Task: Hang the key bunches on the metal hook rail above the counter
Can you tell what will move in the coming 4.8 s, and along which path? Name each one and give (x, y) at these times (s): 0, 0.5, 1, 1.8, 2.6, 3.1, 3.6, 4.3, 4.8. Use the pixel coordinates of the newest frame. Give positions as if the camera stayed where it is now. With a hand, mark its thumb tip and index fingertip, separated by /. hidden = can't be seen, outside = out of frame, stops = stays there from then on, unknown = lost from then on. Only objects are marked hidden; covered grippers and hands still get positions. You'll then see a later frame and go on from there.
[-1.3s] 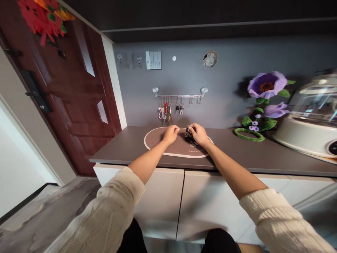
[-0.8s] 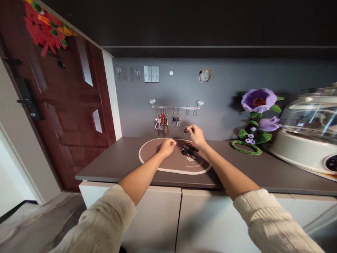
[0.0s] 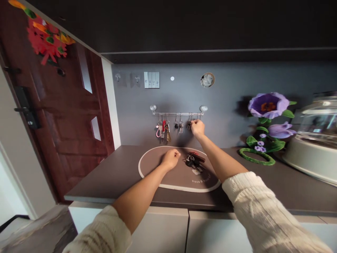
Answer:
black key bunch with brown strap: (192, 160) (192, 160) (192, 160) (188, 161) (187, 159) (188, 159) (190, 157) (199, 145) (195, 132)
left hand: (179, 154)/(180, 157) (179, 154)/(180, 156) (182, 156)/(182, 158) (182, 160)/(184, 160) (182, 155)/(183, 157) (184, 155)/(185, 157) (185, 152)/(185, 152) (186, 145)/(188, 146) (187, 146)/(188, 148)
right hand: (192, 122)/(191, 123) (193, 125)/(191, 127) (192, 138)/(190, 140) (190, 160)/(187, 161) (190, 157)/(188, 156) (190, 155)/(189, 157) (194, 152)/(193, 155) (204, 136)/(203, 138) (200, 122)/(199, 124)

